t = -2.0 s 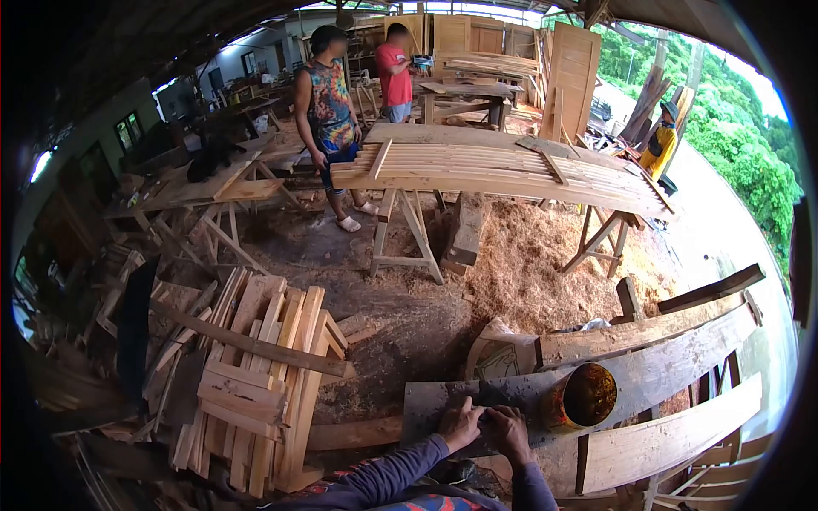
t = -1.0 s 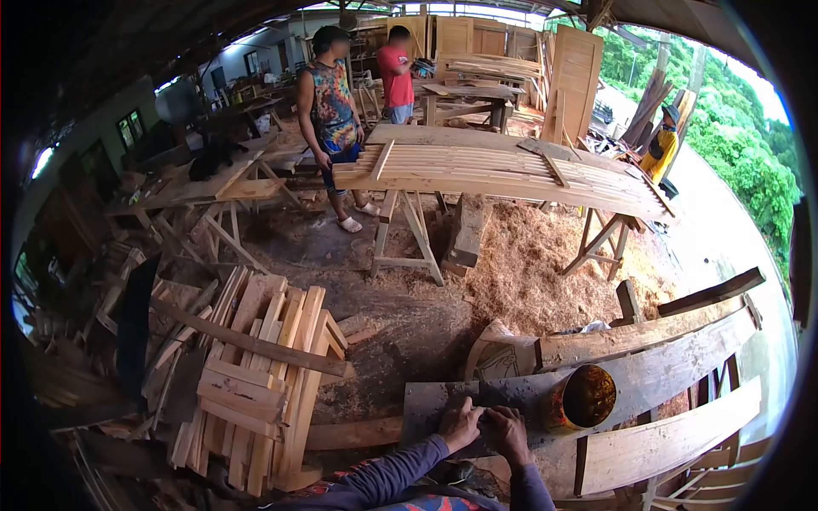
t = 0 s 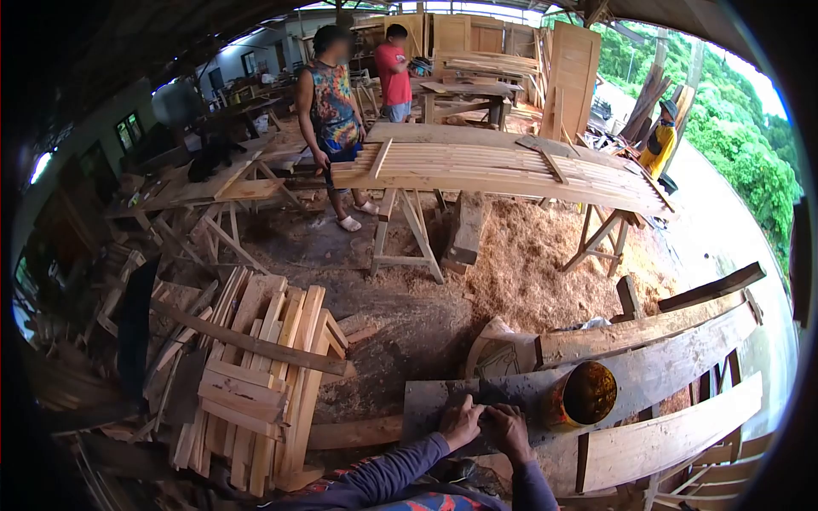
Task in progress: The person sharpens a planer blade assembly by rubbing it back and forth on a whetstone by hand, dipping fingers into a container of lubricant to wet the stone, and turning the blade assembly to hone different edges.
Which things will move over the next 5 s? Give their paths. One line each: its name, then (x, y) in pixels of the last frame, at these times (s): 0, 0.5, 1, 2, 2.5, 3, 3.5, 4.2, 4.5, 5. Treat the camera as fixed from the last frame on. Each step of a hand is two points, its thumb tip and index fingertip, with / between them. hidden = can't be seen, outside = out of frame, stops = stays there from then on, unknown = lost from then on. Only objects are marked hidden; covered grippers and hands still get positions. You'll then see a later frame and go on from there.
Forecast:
black planer blade assembly: (484, 416) (485, 417) (484, 417) (481, 406) (604, 387) (518, 395) (495, 406) (492, 416) (478, 418) (477, 430)
left hand: (476, 424)/(480, 410) (476, 425)/(481, 408) (475, 424)/(482, 407) (475, 411)/(474, 393) (504, 417)/(504, 400) (502, 392)/(505, 378) (471, 401)/(490, 404) (464, 411)/(484, 411) (453, 414)/(471, 414) (453, 417)/(472, 424)
right hand: (482, 424)/(488, 409) (483, 423)/(487, 410) (482, 424)/(488, 410) (493, 423)/(489, 406) (607, 402)/(605, 388) (524, 412)/(520, 399) (504, 433)/(499, 426) (506, 435)/(498, 434) (477, 445)/(490, 424) (476, 464)/(477, 449)

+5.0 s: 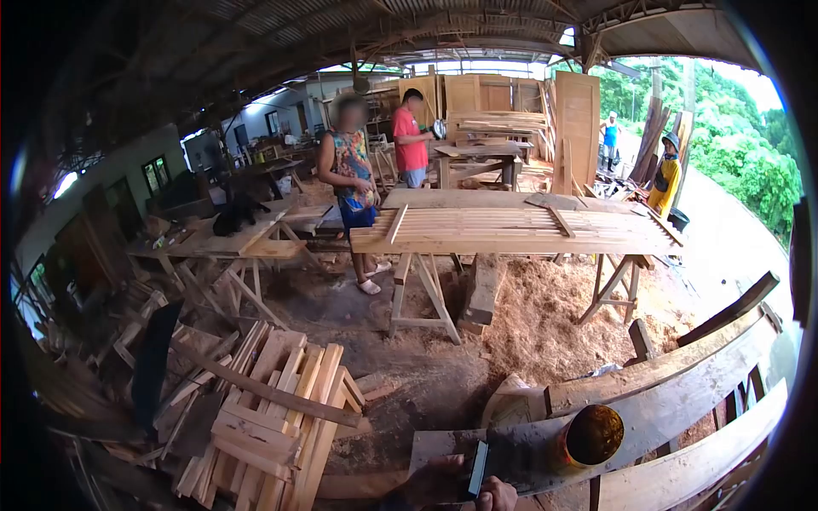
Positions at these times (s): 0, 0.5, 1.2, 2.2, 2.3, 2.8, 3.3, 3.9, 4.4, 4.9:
black planer blade assembly: (474, 469) (468, 501) hidden outside (462, 509) (482, 488) (485, 489) (493, 482) (591, 426) hidden
left hand: (451, 456)/(469, 463) (456, 496)/(477, 495) outside outside outside (475, 485)/(476, 483) (473, 485)/(474, 484) (469, 490)/(470, 491) (460, 491)/(462, 493) (433, 483)/(438, 484)
right hand: (474, 501)/(474, 487) (485, 489)/(477, 478) outside/(472, 506) outside outside/(467, 505) (478, 486)/(476, 476) (485, 482)/(480, 478) (498, 470)/(491, 467) (589, 423)/(599, 406) (581, 442)/(584, 428)

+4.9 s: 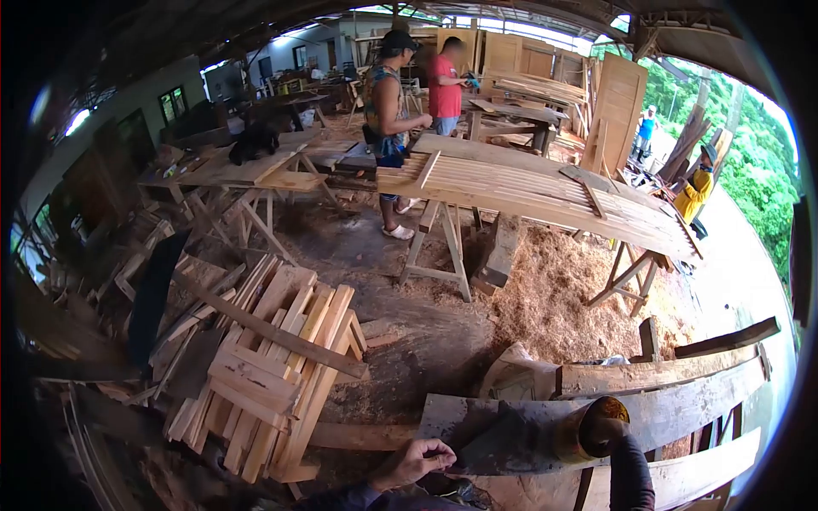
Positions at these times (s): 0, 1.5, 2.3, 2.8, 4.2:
black planer blade assembly: hidden (508, 452) (504, 454) (495, 442) (489, 443)
left hand: (450, 459)/(454, 459) (433, 419)/(433, 420) (501, 433)/(497, 439) (489, 417)/(489, 414) (477, 438)/(490, 435)
right hand: (589, 433)/(594, 419) (521, 446)/(509, 444) (517, 447)/(504, 445) (498, 452)/(511, 437) (480, 454)/(491, 443)

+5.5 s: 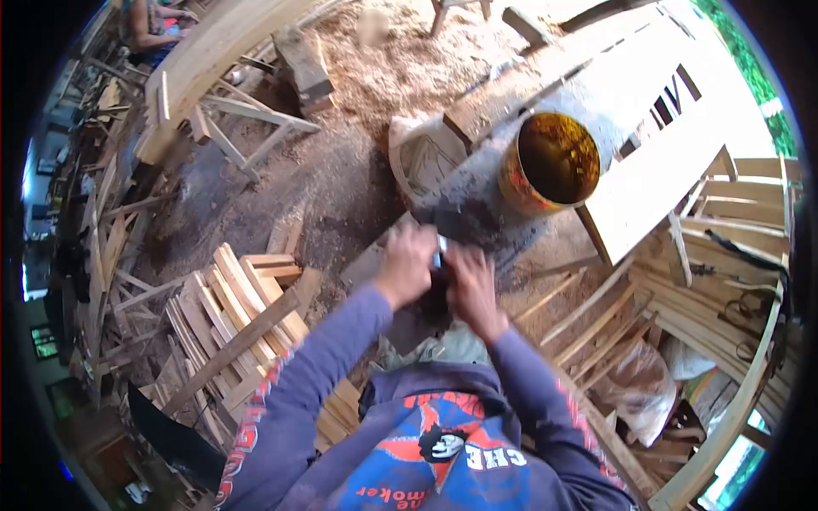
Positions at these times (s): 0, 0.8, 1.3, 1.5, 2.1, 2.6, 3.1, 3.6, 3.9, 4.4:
black planer blade assembly: (440, 257) (448, 274) (445, 242) (448, 287) (408, 269) (377, 312) (351, 308) (300, 312) (269, 334) (315, 343)
left hand: (426, 262)/(433, 250) (431, 274)/(442, 259) (435, 254)/(438, 242) (441, 288)/(443, 269) (408, 286)/(377, 256) (368, 299)/(356, 280) (337, 304)/(327, 287) (279, 309)/(271, 292) (250, 331)/(240, 316) (292, 343)/(278, 327)
right hand: (448, 275)/(445, 257) (456, 288)/(452, 268) (454, 264)/(450, 248) (455, 295)/(452, 277) (443, 271)/(425, 258) (390, 305)/(376, 295) (367, 310)/(353, 292) (410, 98)/(411, 141) (696, 195)/(678, 198) (518, 228)/(504, 279)

